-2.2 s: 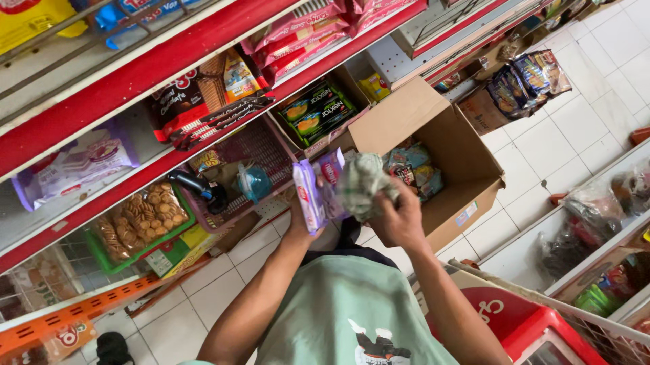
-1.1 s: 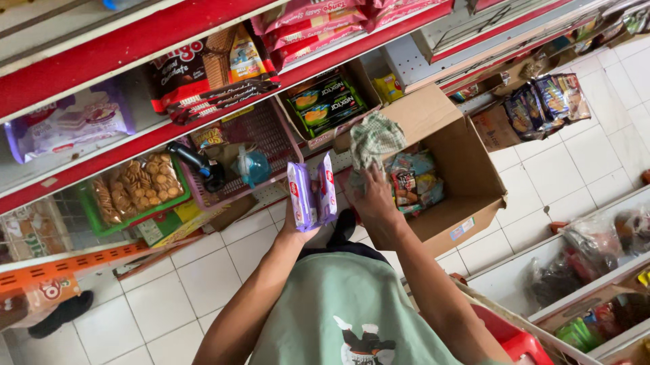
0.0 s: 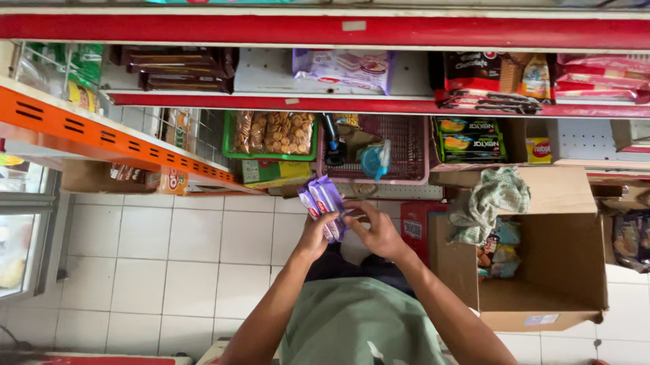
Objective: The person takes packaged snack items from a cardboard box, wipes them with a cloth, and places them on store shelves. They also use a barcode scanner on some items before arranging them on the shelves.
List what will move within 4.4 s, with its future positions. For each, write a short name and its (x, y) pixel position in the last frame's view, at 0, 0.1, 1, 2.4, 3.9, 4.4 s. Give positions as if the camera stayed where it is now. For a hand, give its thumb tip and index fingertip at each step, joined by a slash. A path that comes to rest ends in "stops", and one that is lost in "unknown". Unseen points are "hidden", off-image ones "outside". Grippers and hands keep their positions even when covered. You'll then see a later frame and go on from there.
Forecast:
purple Nabati wafer packs: (323, 206) (317, 202) (306, 177) (335, 171) (355, 178) (379, 189)
black barcode scanner: (332, 140) (332, 140) (337, 139) (390, 215) (396, 219) (445, 209)
left hand: (335, 213)/(335, 197) (326, 210)/(324, 196) (305, 188)/(297, 174) (328, 180)/(319, 166) (356, 195)/(351, 182) (368, 209)/(364, 193)
right hand: (346, 222)/(345, 204) (342, 207)/(344, 191) (340, 151)/(341, 146) (427, 196)/(395, 194) (378, 225)/(381, 218) (413, 204)/(431, 195)

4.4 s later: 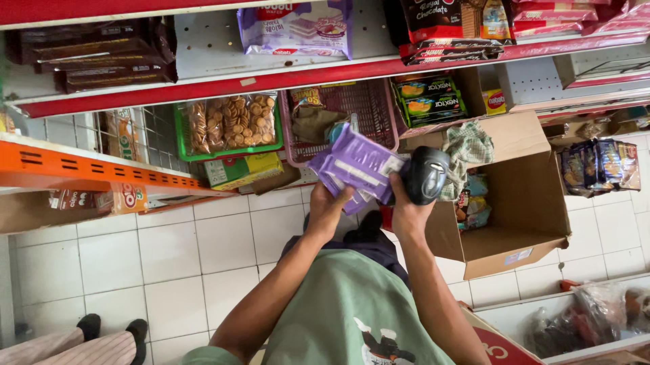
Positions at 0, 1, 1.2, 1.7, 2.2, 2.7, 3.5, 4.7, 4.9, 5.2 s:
purple Nabati wafer packs: (357, 167) (339, 167) (338, 170) (320, 163) (326, 162) (360, 199) (351, 187) (332, 164) (332, 146) (331, 112)
black barcode scanner: (425, 177) (407, 186) (410, 182) (391, 187) (375, 200) (407, 182) (426, 173) (408, 179) (407, 164) (403, 139)
left hand: (349, 189)/(342, 173) (340, 179)/(336, 163) (339, 184)/(338, 169) (325, 178)/(322, 167) (333, 178)/(331, 164) (356, 213)/(351, 192) (338, 205)/(330, 160) (303, 159)/(280, 133) (299, 150)/(266, 129) (300, 137)/(267, 99)
right hand: (394, 177)/(411, 166) (377, 184)/(390, 178) (380, 179)/(392, 174) (372, 189)/(377, 180) (358, 211)/(359, 204) (383, 203)/(392, 171) (394, 180)/(404, 166) (373, 190)/(383, 165) (369, 175)/(384, 153) (376, 156)/(367, 137)

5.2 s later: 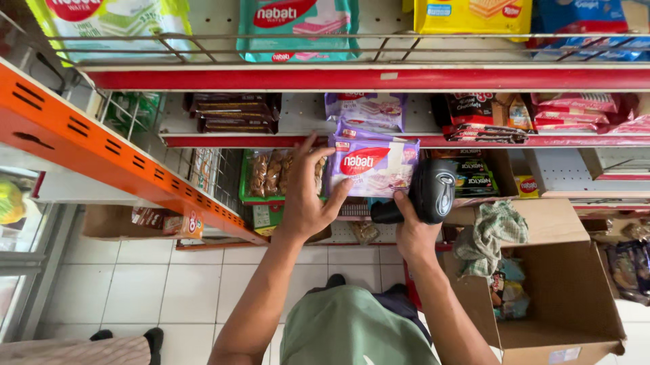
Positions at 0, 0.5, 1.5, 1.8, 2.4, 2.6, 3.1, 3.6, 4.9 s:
purple Nabati wafer packs: (373, 164) (392, 147) (392, 127) stops
black barcode scanner: (430, 193) (439, 186) (418, 183) (414, 180) (406, 175) (409, 178) (462, 260) (496, 336) (456, 289)
left hand: (348, 181)/(328, 151) (369, 148)/(363, 124) (376, 153)/(358, 120) (368, 148)/(351, 131) (355, 141)/(353, 124) (356, 146)/(353, 127) (442, 265)/(443, 265) (484, 309)/(493, 301) (481, 294)/(486, 279)
right hand: (405, 205)/(399, 188) (405, 184)/(424, 172) (390, 181)/(418, 159) (387, 179)/(417, 153) (383, 176)/(410, 148) (386, 184)/(411, 154) (446, 256)/(447, 254) (492, 326)/(485, 325) (449, 292)/(456, 299)

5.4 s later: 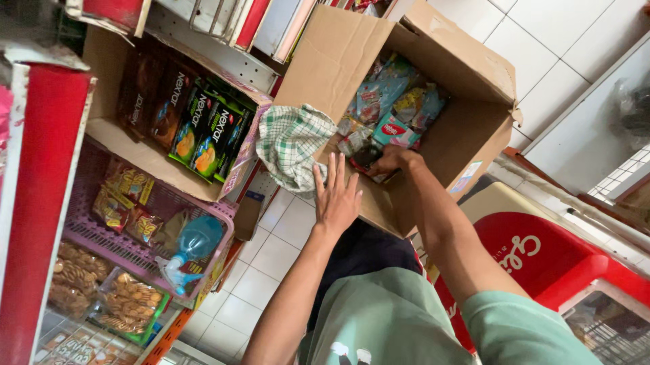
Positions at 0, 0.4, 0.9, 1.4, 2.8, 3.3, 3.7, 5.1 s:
black barcode scanner: (368, 158) (358, 162) (363, 158) (347, 262) outside outside outside (172, 354)
yellow Nabati wafer pack: hidden hidden hidden (332, 182) (215, 274) (233, 266) (230, 261) (194, 207)
dark Tango chocolate wafer pack: hidden hidden (364, 182) (322, 242) outside (162, 349) (171, 333) (178, 304)
left hand: (360, 194)/(354, 174) (358, 197)/(352, 180) (351, 195)/(347, 178) (339, 226)/(330, 203) (156, 313)/(184, 320) (186, 325)/(206, 290) (176, 311)/(194, 271) (168, 297)/(178, 275)
right hand: (367, 171)/(373, 167) (364, 177)/(373, 161) (370, 169)/(368, 150) (376, 219)/(365, 181) outside (184, 351)/(179, 332) (183, 326)/(180, 306) (236, 266)/(233, 243)

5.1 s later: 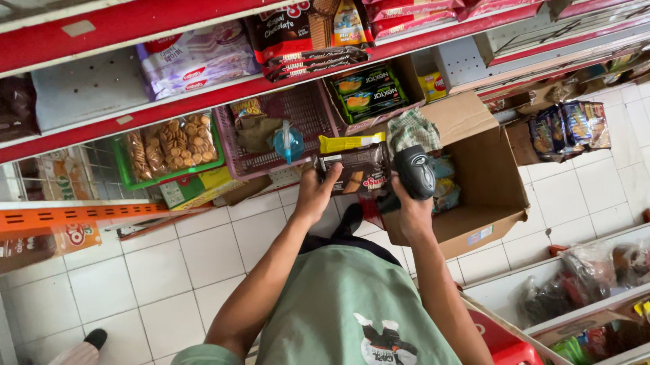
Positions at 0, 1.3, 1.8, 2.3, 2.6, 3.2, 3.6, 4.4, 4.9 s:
black barcode scanner: (414, 172) (373, 196) (344, 156) (322, 156) stops
yellow Nabati wafer pack: (351, 142) (338, 164) (296, 173) (308, 163) (368, 183) (337, 165) (323, 37) outside outside
dark Tango chocolate wafer pack: (354, 171) (345, 183) (310, 192) (318, 185) (350, 202) (301, 152) (194, 167) (184, 55) (158, 47)
left hand: (340, 165)/(342, 161) (343, 195)/(338, 190) (305, 200)/(298, 197) (313, 196)/(287, 175) (350, 206)/(360, 190) (304, 189)/(280, 155) (188, 186)/(167, 157) (160, 86)/(143, 61) (143, 76)/(135, 44)
right hand: (393, 182)/(399, 169) (372, 213)/(377, 197) (347, 175)/(351, 157) (342, 155)/(347, 146) (410, 153)/(378, 155) (358, 171)/(368, 163) (363, 80)/(389, 88) outside outside

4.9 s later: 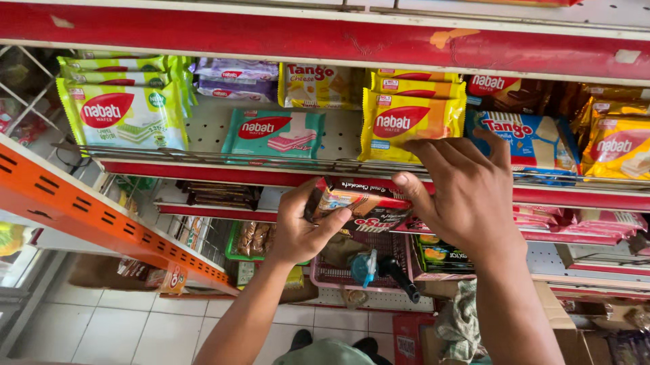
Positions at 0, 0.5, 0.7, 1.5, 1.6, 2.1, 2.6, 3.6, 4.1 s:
dark Tango chocolate wafer pack: (361, 198) (355, 210) (360, 234) (356, 250) (356, 245) (366, 244) (421, 236) (428, 227) (398, 206)
left hand: (347, 211)/(345, 190) (343, 223)/(329, 190) (353, 251)/(353, 217) (312, 275)/(317, 231) (307, 256)/(309, 230) (319, 272)/(320, 249) (377, 258)/(375, 234) (415, 245)/(421, 224) (423, 325)/(431, 341)
right hand: (395, 175)/(409, 146) (384, 206)/(396, 187) (366, 228)/(370, 206) (390, 249)/(403, 242) (384, 260)/(393, 244) (388, 272)/(396, 275) (456, 279)/(461, 272) (464, 247)/(481, 234) (443, 341)/(436, 340)

